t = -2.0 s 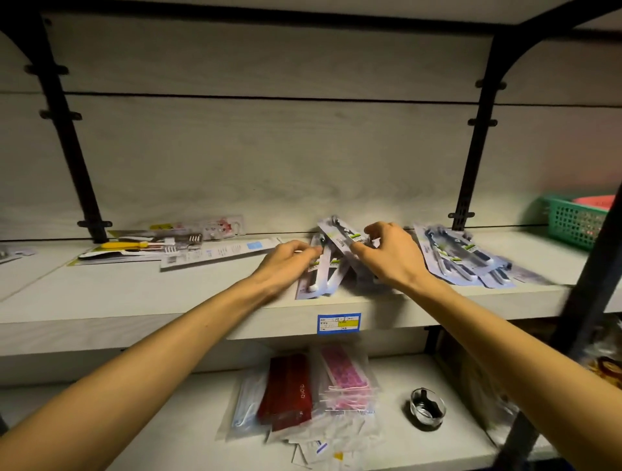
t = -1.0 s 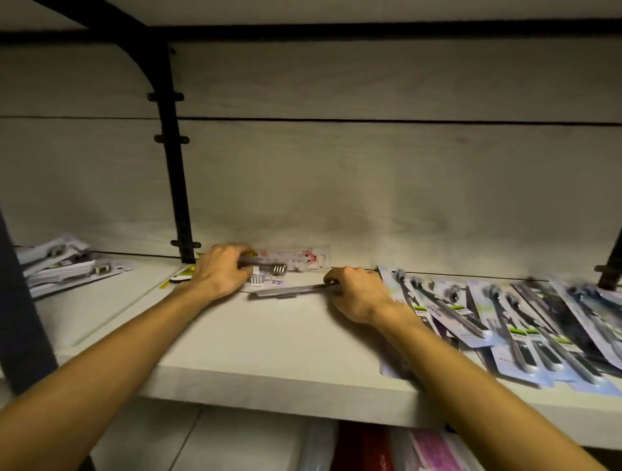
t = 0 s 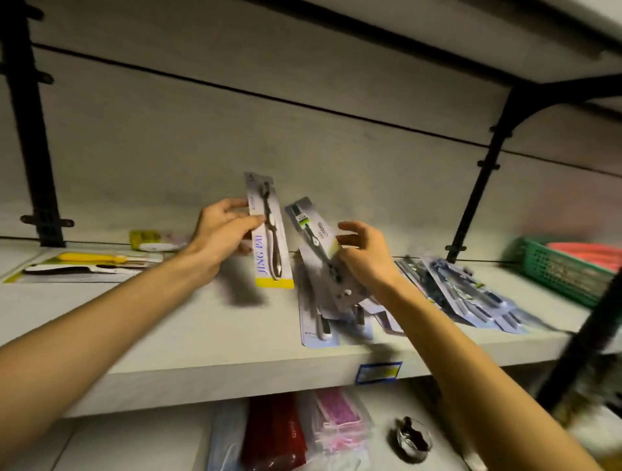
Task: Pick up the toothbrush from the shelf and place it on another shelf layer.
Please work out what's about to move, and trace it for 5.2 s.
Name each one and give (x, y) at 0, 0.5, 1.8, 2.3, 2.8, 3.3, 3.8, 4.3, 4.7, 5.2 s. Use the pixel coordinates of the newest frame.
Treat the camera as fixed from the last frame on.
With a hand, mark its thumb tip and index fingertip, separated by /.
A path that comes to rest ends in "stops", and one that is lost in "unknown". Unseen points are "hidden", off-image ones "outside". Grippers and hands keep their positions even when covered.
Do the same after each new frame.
green-handled toothbrush in pale blue pack: (321, 243) (285, 297) (285, 297) (285, 297) hidden hidden hidden hidden hidden hidden
brown JING PAI toothbrush pack: (269, 233) (204, 244) (109, 217) (113, 225) (76, 194) hidden hidden hidden outside hidden
pink and yellow pack with white children's toothbrush: (163, 240) hidden (189, 198) (195, 217) (219, 189) outside hidden hidden outside outside
left hand: (261, 219)/(253, 206) (209, 229)/(211, 222) (118, 207)/(119, 204) (126, 214)/(129, 211) (107, 210)/(94, 203) unknown
right hand: (340, 250)/(339, 227) (292, 253)/(286, 233) (211, 214)/(227, 203) (213, 238)/(229, 235) (226, 226)/(246, 225) outside unknown

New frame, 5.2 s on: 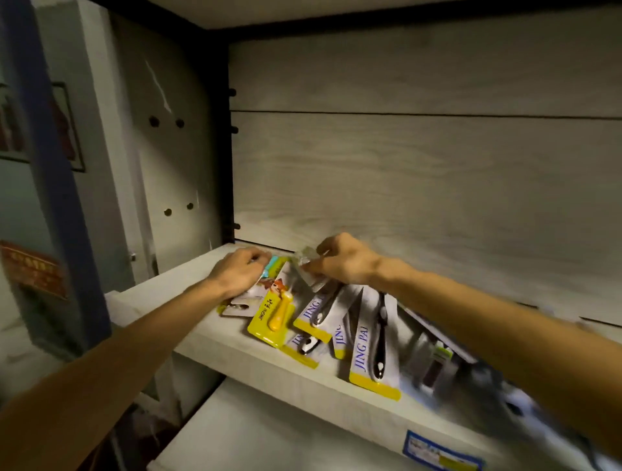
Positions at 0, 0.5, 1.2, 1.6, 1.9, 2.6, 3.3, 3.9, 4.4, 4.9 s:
pink and yellow pack with white children's toothbrush: (309, 267) (251, 281) (246, 292) hidden hidden hidden hidden hidden hidden hidden
left hand: (269, 253)/(269, 257) (276, 257)/(273, 270) (489, 324)/(464, 276) outside unknown
right hand: (302, 264)/(316, 260) (278, 281)/(287, 275) (570, 368)/(601, 314) unknown

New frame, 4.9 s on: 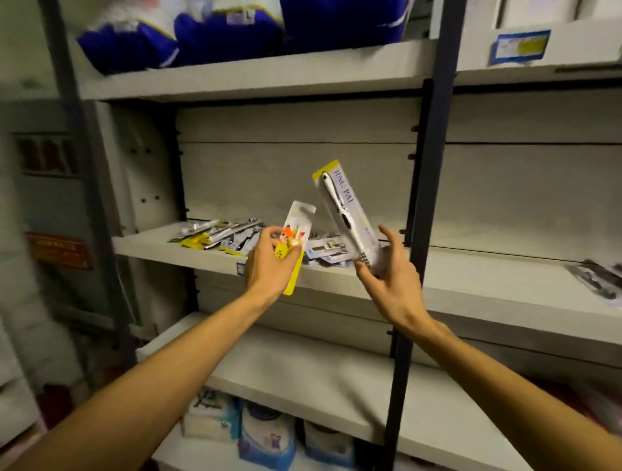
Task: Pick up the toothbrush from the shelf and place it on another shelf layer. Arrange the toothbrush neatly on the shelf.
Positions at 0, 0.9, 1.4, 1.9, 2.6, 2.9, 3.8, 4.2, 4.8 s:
yellow children's toothbrush in fox pack: (293, 243) (195, 228) (204, 232) (210, 231) (202, 229) stops
black and white JING PAI toothbrush pack: (348, 216) (244, 211) (245, 228) (258, 238) hidden hidden hidden hidden hidden
left hand: (299, 244)/(285, 233) (197, 229)/(193, 221) (205, 227)/(204, 220) (209, 220)/(212, 218) (252, 227)/(256, 222) (284, 240)/(288, 232) (305, 233)/(295, 227) (303, 247)/(311, 243) (322, 244)/(327, 243)
right hand: (355, 261)/(379, 224) (240, 226)/(245, 210) (222, 229)/(233, 239) (226, 218)/(241, 221) (262, 224)/(277, 219) (304, 236)/(316, 224) (326, 235)/(346, 237) (329, 244)/(333, 249) (334, 244)/(342, 237)

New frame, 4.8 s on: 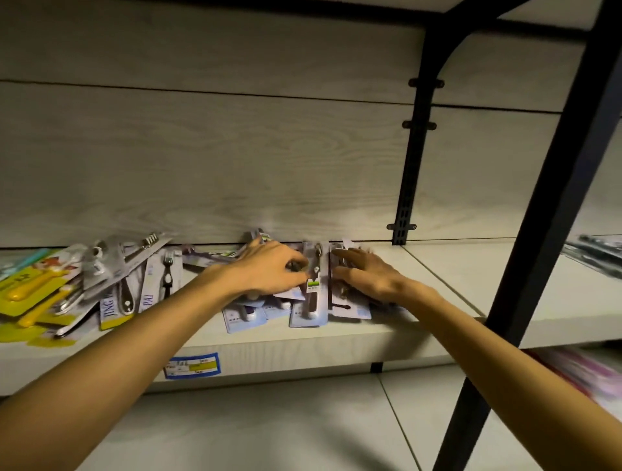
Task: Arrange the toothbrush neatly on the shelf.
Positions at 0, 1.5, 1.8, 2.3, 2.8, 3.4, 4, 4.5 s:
pink toothbrush in pale pack: (348, 291) (280, 289) (280, 289) (328, 296) (319, 263) (302, 250) (307, 252) (320, 279)
purple toothbrush in blue pack: hidden hidden hidden (290, 262) (264, 264) (264, 275) (264, 285) (267, 287)
left hand: (309, 270)/(310, 263) (267, 251)/(254, 244) (293, 266)/(285, 251) (282, 245)/(277, 240) (273, 249)/(278, 243) (299, 256)/(298, 246) (302, 252)/(293, 241) (299, 258)/(301, 255)
right hand: (331, 267)/(331, 250) (329, 274)/(325, 250) (329, 270)/(342, 282) (327, 242)/(334, 248) (320, 255)/(320, 253) (320, 235)/(325, 238) (330, 254)/(329, 250) (333, 288)/(341, 283)

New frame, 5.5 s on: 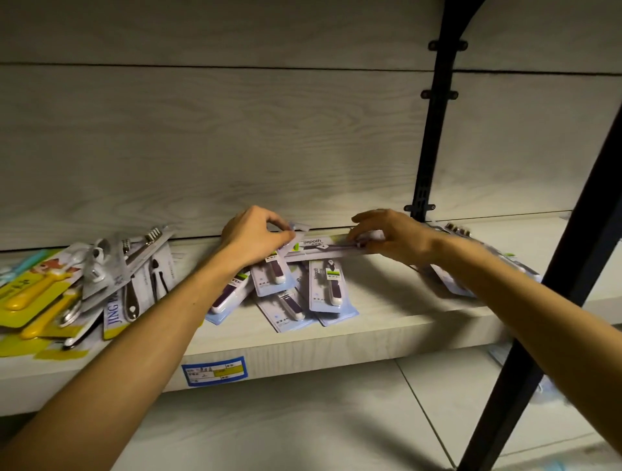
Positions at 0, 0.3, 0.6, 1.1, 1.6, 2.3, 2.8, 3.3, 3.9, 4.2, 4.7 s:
purple toothbrush in blue pack: (274, 265) (269, 265) (267, 275) (272, 251) (247, 271) (247, 273) (274, 273) (314, 275) (314, 286) (298, 285) (302, 284)
purple toothbrush in blue pack: (319, 248) (312, 247) (311, 249) (303, 273) (312, 277) (351, 275) (363, 269) stops
purple toothbrush in blue pack: (329, 282) (329, 282) (329, 282) (329, 282) (345, 280) (370, 289) (387, 267) (397, 267) (388, 272) stops
purple toothbrush in blue pack: (230, 292) (230, 292) (230, 292) (230, 292) (230, 292) (230, 292) (261, 276) (271, 273) (261, 286) stops
left hand: (294, 232)/(289, 231) (294, 232)/(290, 228) (303, 241)/(302, 234) (295, 216)/(283, 214) (277, 252)/(284, 236) (280, 250)/(288, 234) (300, 227)/(292, 222) (320, 234)/(301, 234) (326, 240)/(318, 231) (315, 240)/(305, 238) (333, 240)/(321, 242)
right hand: (366, 246)/(350, 238) (360, 239)/(343, 235) (354, 229)/(333, 230) (329, 236)/(309, 230) (307, 247)/(297, 227) (322, 250)/(307, 217) (342, 233)/(339, 237) (345, 240)/(342, 238) (347, 239)/(346, 241) (352, 242)/(353, 249) (350, 242)/(349, 246)

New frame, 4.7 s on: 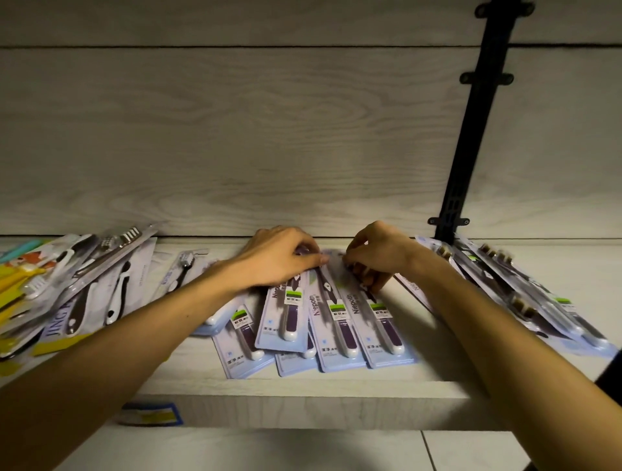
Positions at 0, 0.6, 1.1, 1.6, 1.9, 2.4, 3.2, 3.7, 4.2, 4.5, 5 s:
purple toothbrush in blue pack: (288, 304) (283, 310) (287, 305) (318, 302) (327, 307) (330, 305) (346, 316) stops
purple toothbrush in blue pack: (335, 314) (345, 321) (334, 322) (351, 329) stops
purple toothbrush in blue pack: (380, 316) (382, 323) (419, 336) stops
purple toothbrush in blue pack: (216, 319) (216, 319) (216, 319) (216, 319) (216, 319) (219, 302) (210, 316) (218, 297) (226, 317) (222, 318) (288, 313)
purple toothbrush in blue pack: (298, 357) (298, 357) (298, 357) (298, 357) (298, 357) (298, 357) (309, 321) (306, 317) stops
left hand: (329, 256)/(318, 256) (340, 254)/(333, 255) (313, 263)/(312, 241) (315, 255)/(302, 249) (318, 239)/(305, 254) (290, 270)/(275, 263) (317, 265)/(312, 256) (267, 258)/(271, 250) (283, 244)/(274, 255) (284, 280)/(277, 269) (307, 254)/(287, 259)
right hand: (351, 260)/(350, 263) (356, 257)/(352, 266) (316, 265)/(319, 259) (317, 264)/(309, 267) (322, 253)/(317, 263) (309, 265)/(311, 243) (322, 257)/(322, 248) (309, 266)/(319, 263) (311, 267)/(316, 254) (309, 267)/(316, 251) (315, 261)/(320, 263)

